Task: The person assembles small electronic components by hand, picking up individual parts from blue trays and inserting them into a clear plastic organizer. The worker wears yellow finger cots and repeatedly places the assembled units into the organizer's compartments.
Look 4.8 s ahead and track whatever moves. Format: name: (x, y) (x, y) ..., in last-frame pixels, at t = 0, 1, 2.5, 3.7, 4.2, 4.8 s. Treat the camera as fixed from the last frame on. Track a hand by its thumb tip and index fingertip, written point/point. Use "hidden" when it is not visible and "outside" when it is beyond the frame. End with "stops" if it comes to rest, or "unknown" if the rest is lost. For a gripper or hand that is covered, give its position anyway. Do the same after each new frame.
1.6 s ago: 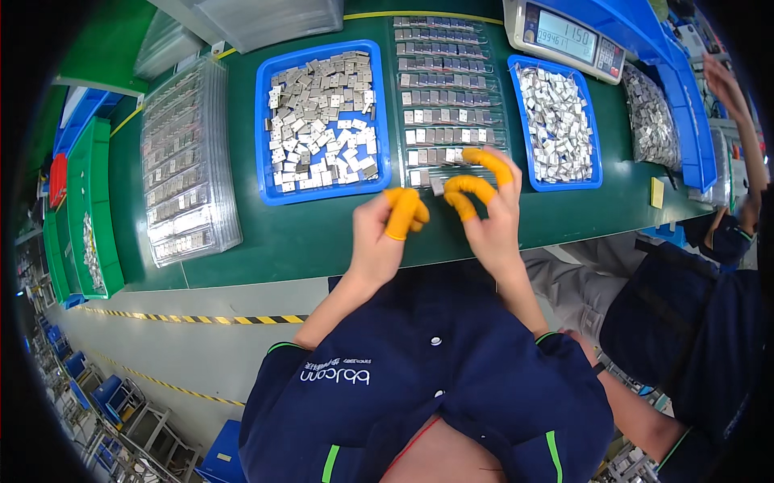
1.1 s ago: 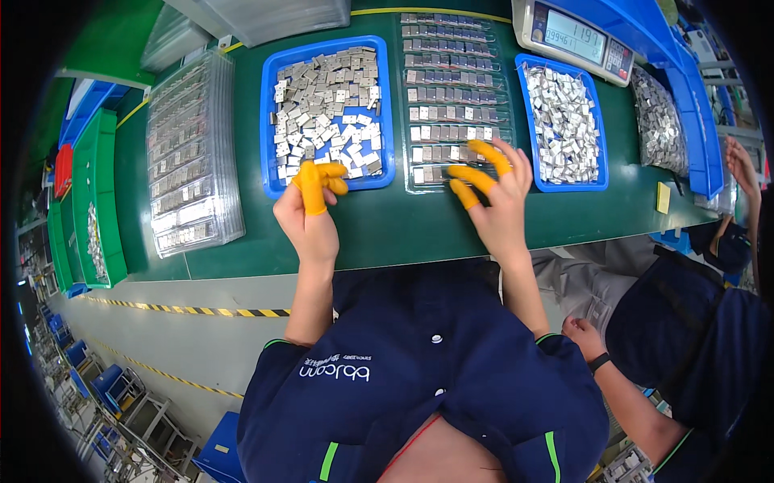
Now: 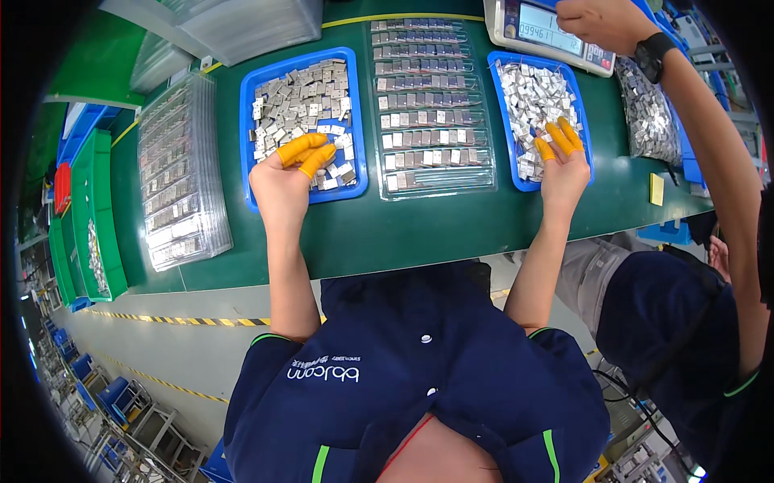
metal connector shell: hidden (411, 166) (428, 158) (422, 180) stops
left hand: (328, 153)/(318, 140) (401, 177)/(397, 156) (365, 172)/(358, 152) (367, 193)/(363, 167) (311, 159)/(304, 137) (341, 149)/(334, 135)
right hand: (539, 139)/(548, 125) (434, 170)/(432, 150) (433, 176)/(435, 162) (491, 162)/(499, 145) (526, 145)/(532, 132) (529, 151)/(540, 151)

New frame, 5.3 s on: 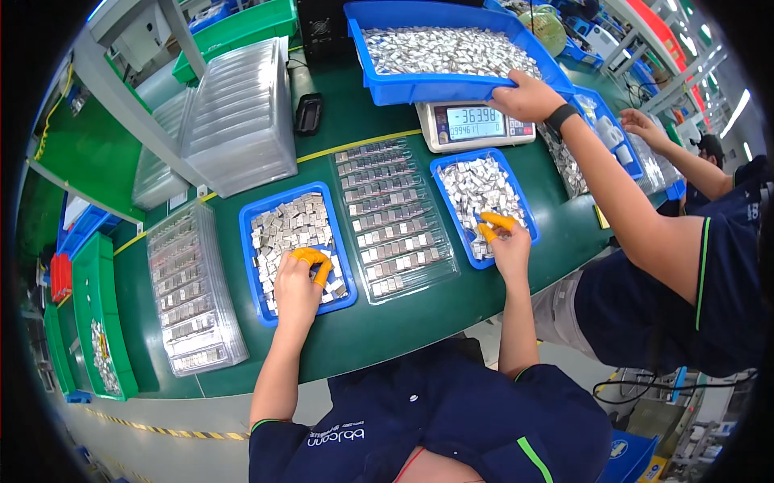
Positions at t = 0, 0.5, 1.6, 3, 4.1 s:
metal connector shell: hidden hidden hidden (408, 263) (412, 296)
small white connector insert: hidden hidden hidden (418, 260) (414, 297)
left hand: (325, 268)/(319, 261) (330, 272)/(323, 261) (326, 275)/(320, 265) (402, 273)/(397, 258) (397, 303)/(400, 289)
right hand: (485, 228)/(487, 213) (494, 212)/(497, 199) (498, 211)/(502, 198) (428, 267)/(423, 249) (418, 303)/(409, 284)

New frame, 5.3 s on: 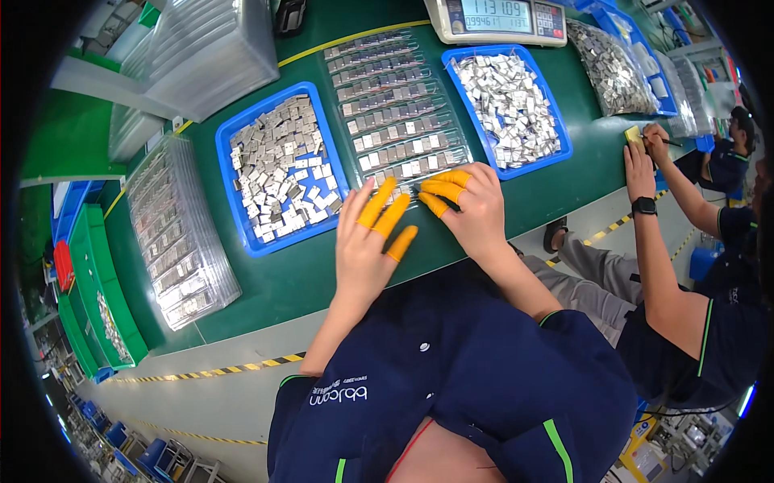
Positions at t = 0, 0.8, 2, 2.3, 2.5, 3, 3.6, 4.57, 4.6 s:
metal connector shell: hidden hidden (319, 183) (371, 183) (391, 185) (407, 187) (415, 210) (405, 180) (405, 181)
small white connector insert: hidden hidden (520, 125) (434, 163) (419, 177) (414, 185) hidden hidden hidden
left hand: (403, 228)/(403, 203) (315, 209)/(303, 196) (321, 192)/(312, 170) (370, 195)/(365, 171) (385, 199)/(379, 174) (399, 204)/(395, 181) (402, 208)/(393, 175) (405, 188)/(403, 185) (403, 188)/(402, 186)
right hand: (434, 197)/(432, 185) (516, 143)/(523, 122) (520, 137)/(527, 122) (444, 176)/(445, 151) (431, 187)/(430, 162) (425, 200)/(423, 176) (414, 224)/(409, 192) (424, 213)/(426, 192) (424, 213)/(426, 194)

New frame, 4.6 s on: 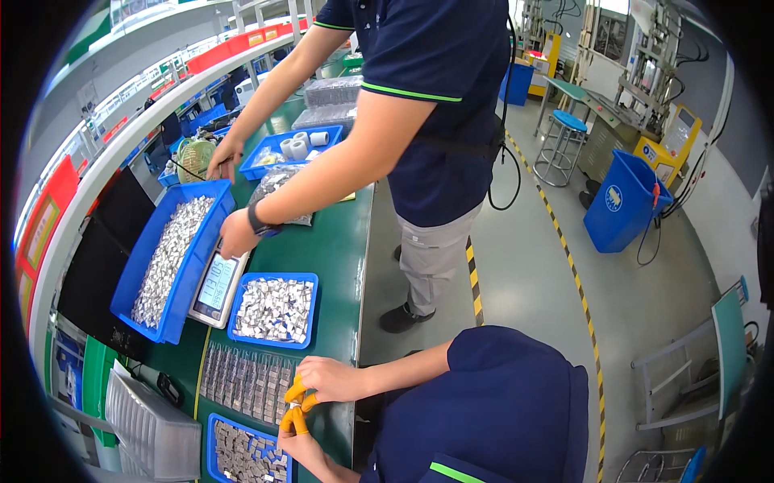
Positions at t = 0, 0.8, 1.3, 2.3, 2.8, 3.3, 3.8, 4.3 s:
metal connector shell: (296, 403) (298, 419) (303, 411) (302, 400) stops
small white connector insert: hidden hidden hidden hidden hidden (284, 302) (284, 387) (289, 396)
left hand: (295, 408)/(298, 407) (303, 432)/(301, 427) (305, 417)/(301, 414) (330, 413)/(299, 408) (279, 469)/(267, 471) (282, 459)/(274, 460) (286, 422)/(278, 419) (291, 411)/(284, 407)
right hand: (309, 406)/(295, 399) (302, 413)/(297, 409) (305, 406)/(292, 401) (309, 383)/(298, 378) (302, 320)/(295, 314) (290, 302)/(284, 296) (290, 382)/(282, 377) (295, 391)/(285, 385)

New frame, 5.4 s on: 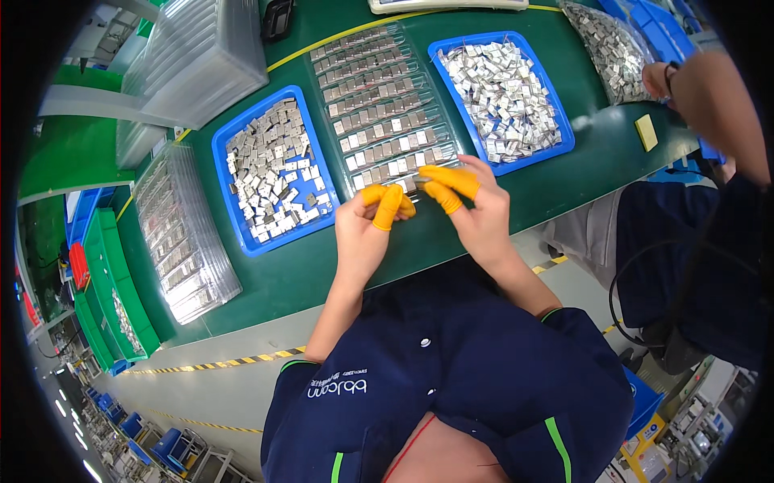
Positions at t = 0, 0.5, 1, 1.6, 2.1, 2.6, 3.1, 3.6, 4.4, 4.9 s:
metal connector shell: hidden hidden hidden hidden hidden hidden hidden (334, 180) (411, 188) (430, 217)
small white connector insert: hidden hidden hidden hidden hidden hidden hidden (499, 123) (422, 189) (437, 217)
left hand: (402, 194)/(405, 193) (409, 200)/(404, 197) (401, 196)/(399, 197) (432, 226)/(415, 182) (435, 228)/(415, 185) (314, 199)/(298, 186) (318, 206)/(304, 197) (332, 193)/(325, 175) (406, 200)/(403, 187) (417, 222)/(418, 207)
right hand: (432, 197)/(428, 175) (429, 210)/(422, 183) (418, 205)/(418, 188) (448, 186)/(444, 174) (445, 189)/(440, 175) (506, 125)/(509, 114) (520, 136)/(516, 121) (497, 137)/(501, 120) (435, 196)/(432, 173) (439, 223)/(432, 204)

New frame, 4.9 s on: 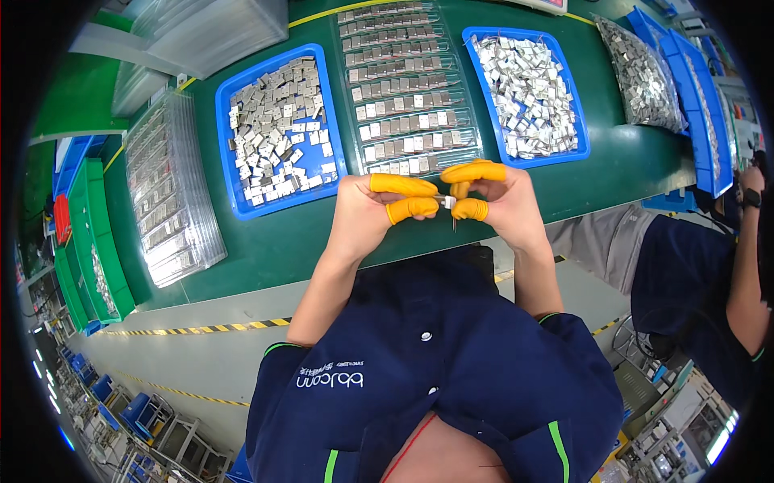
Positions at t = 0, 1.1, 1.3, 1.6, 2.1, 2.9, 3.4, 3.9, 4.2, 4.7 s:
metal connector shell: (441, 200) (438, 162) (438, 167) (443, 161) (443, 161) (443, 161) hidden hidden hidden hidden
metal connector shell: hidden hidden hidden hidden hidden (364, 140) (418, 162) (426, 164) (434, 179) (449, 177)
small white connector insert: hidden hidden hidden hidden hidden (487, 131) (430, 165) (436, 167) (439, 179) hidden
left hand: (427, 204)/(429, 188) (423, 204)/(430, 184) (422, 201)/(431, 178) (326, 173)/(313, 151) (319, 176)/(308, 162) (350, 153)/(350, 132) (408, 172)/(405, 151) (415, 173)/(409, 153) (426, 186)/(422, 167) (433, 188)/(430, 167)
right hand: (450, 208)/(445, 187) (460, 178)/(455, 164) (458, 177)/(455, 163) (524, 132)/(532, 118) (523, 125)/(533, 115) (487, 144)/(495, 130) (440, 174)/(443, 158) (446, 178)/(449, 162) (442, 191)/(442, 174) (460, 187)/(464, 173)

